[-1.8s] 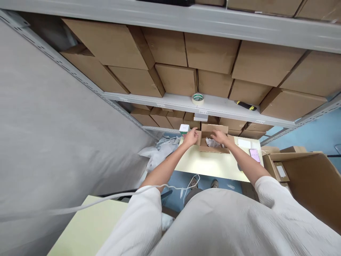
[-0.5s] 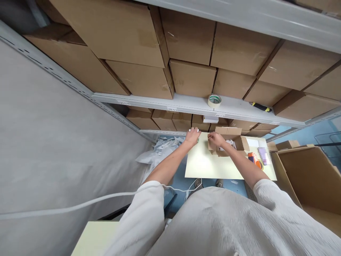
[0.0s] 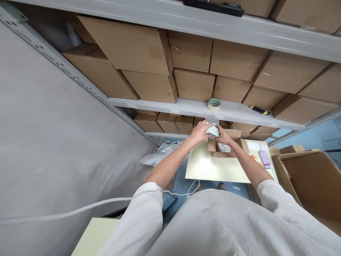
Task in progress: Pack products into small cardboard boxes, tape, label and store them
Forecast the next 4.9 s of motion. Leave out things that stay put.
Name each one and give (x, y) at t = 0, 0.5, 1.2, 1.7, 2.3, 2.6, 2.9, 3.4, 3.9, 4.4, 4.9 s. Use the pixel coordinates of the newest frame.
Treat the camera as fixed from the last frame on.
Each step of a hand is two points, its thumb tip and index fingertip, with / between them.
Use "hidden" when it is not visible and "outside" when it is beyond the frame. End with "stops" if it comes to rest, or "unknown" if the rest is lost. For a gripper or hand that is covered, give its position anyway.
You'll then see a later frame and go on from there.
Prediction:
green and white product box: (213, 132) (230, 140) (230, 143) (230, 143) (230, 143) (230, 143) hidden hidden hidden hidden hidden
left hand: (209, 135)/(211, 126) (222, 145)/(223, 135) (216, 144)/(218, 139) (215, 143)/(215, 134) (217, 154)/(218, 142) (218, 145)/(216, 137) (216, 145)/(213, 134) (217, 145)/(217, 139) (219, 150)/(217, 143) (228, 157)/(228, 148) (228, 157)/(228, 148)
right hand: (214, 139)/(215, 126) (236, 147)/(236, 136) (243, 144)/(240, 142) (247, 142)/(248, 138) (242, 143)/(240, 140) (242, 137)/(240, 135) (240, 134)/(239, 130) (238, 145)/(236, 141) (240, 151)/(238, 145) (248, 158)/(248, 153) (253, 169)/(253, 167)

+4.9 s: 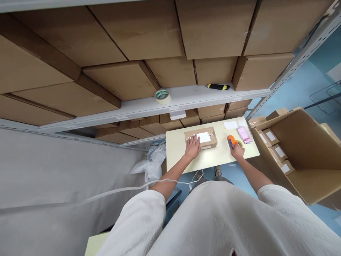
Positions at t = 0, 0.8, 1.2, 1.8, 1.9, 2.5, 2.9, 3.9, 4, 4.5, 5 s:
orange and blue tape dispenser: (234, 143) (215, 129) (194, 134) (192, 136) (192, 135) (199, 135) (200, 136) (192, 137) (192, 137) (194, 136) (194, 135)
left hand: (201, 146)/(200, 137) (200, 146)/(200, 137) (194, 147)/(195, 139) (192, 148)/(195, 140) (192, 148)/(195, 140) (191, 137)/(192, 133) (199, 133)/(193, 131) (183, 137)/(175, 134) (181, 139)/(172, 136) (179, 144)/(172, 141) (187, 140)/(181, 140)
right hand: (232, 149)/(232, 147) (223, 129)/(220, 128) (207, 131)/(206, 130) (207, 136)/(207, 131) (209, 137)/(207, 132) (213, 136)/(213, 130) (212, 137)/(210, 129) (210, 136)/(207, 132) (210, 137)/(208, 131) (210, 135)/(210, 130) (211, 134)/(211, 129)

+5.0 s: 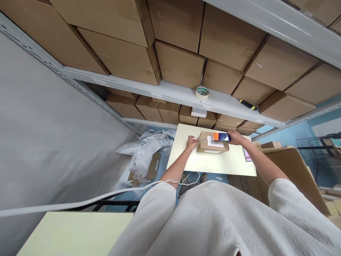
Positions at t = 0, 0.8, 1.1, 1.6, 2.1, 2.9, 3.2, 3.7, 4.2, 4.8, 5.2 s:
orange and blue tape dispenser: (222, 137) (222, 138) (221, 139) (231, 139) (243, 143) (233, 143) (231, 142) (231, 141) (240, 144) (240, 116) (230, 104)
left hand: (200, 140)/(194, 137) (202, 140)/(202, 131) (207, 147)/(208, 131) (206, 147)/(206, 131) (205, 147)/(207, 132) (206, 148)/(210, 135) stops
right hand: (226, 142)/(227, 137) (226, 143)/(226, 138) (227, 143)/(226, 138) (237, 145)/(236, 140) (248, 148)/(247, 144) (240, 147)/(237, 142) (237, 145)/(234, 141) (236, 146)/(233, 143) (240, 146)/(240, 147) (245, 120)/(242, 118) (233, 108)/(232, 103)

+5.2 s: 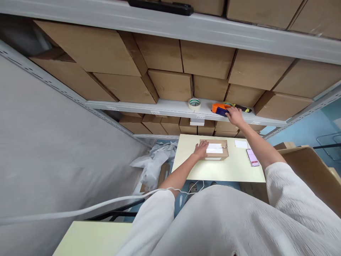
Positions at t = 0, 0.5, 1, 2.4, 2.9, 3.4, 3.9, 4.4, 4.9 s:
left hand: (207, 156)/(210, 143) (207, 156)/(209, 144) (208, 155)/(212, 149) (244, 151)/(245, 148) (243, 148)/(244, 145) (243, 149)/(243, 145) (245, 144)/(244, 142) (244, 145)/(244, 142) (242, 145)/(244, 143)
right hand: (226, 112)/(225, 109) (226, 129)/(225, 122) (220, 156)/(219, 151) (253, 146)/(251, 145) (247, 145)/(247, 143) (248, 145)/(246, 140) (248, 143)/(245, 139) (248, 143)/(245, 140) (250, 145)/(247, 143)

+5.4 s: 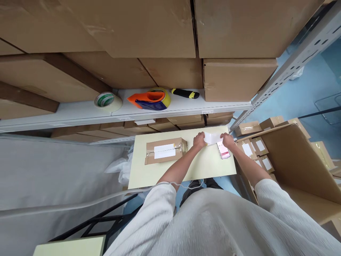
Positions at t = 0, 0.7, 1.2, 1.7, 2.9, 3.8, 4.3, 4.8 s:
white adhesive label: (210, 138) (204, 135) (201, 132) (192, 139) (162, 153) stops
left hand: (203, 142)/(205, 138) (196, 137)/(199, 131) (194, 137)/(197, 134) unknown
right hand: (226, 140)/(220, 138) (228, 143)/(223, 140) (225, 143)/(222, 141) (198, 143)/(199, 139) (172, 151)/(174, 141) (175, 152)/(174, 142) (164, 162)/(166, 150) (167, 159)/(176, 145)

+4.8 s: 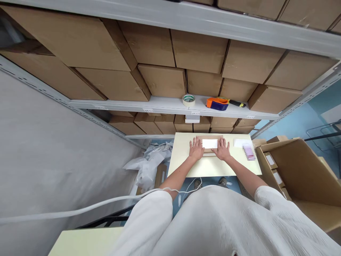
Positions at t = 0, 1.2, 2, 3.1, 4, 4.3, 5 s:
small brown cardboard box: (209, 145) (227, 149) (311, 177) (302, 195) (291, 201) (287, 200) (293, 202)
white adhesive label: (209, 144) (227, 148) (309, 177) (301, 196) (290, 201) (285, 200) hidden
left hand: (204, 148)/(202, 138) (216, 156)/(224, 137) (291, 175)/(310, 164) (286, 184)/(289, 180) (282, 187)/(283, 186) (282, 188)/(283, 188) (285, 183)/(286, 180)
right hand: (212, 148)/(217, 139) (233, 161)/(235, 142) (307, 189)/(323, 175) (291, 194)/(307, 204) (281, 195)/(291, 208) (285, 202)/(288, 207) (289, 195)/(288, 193)

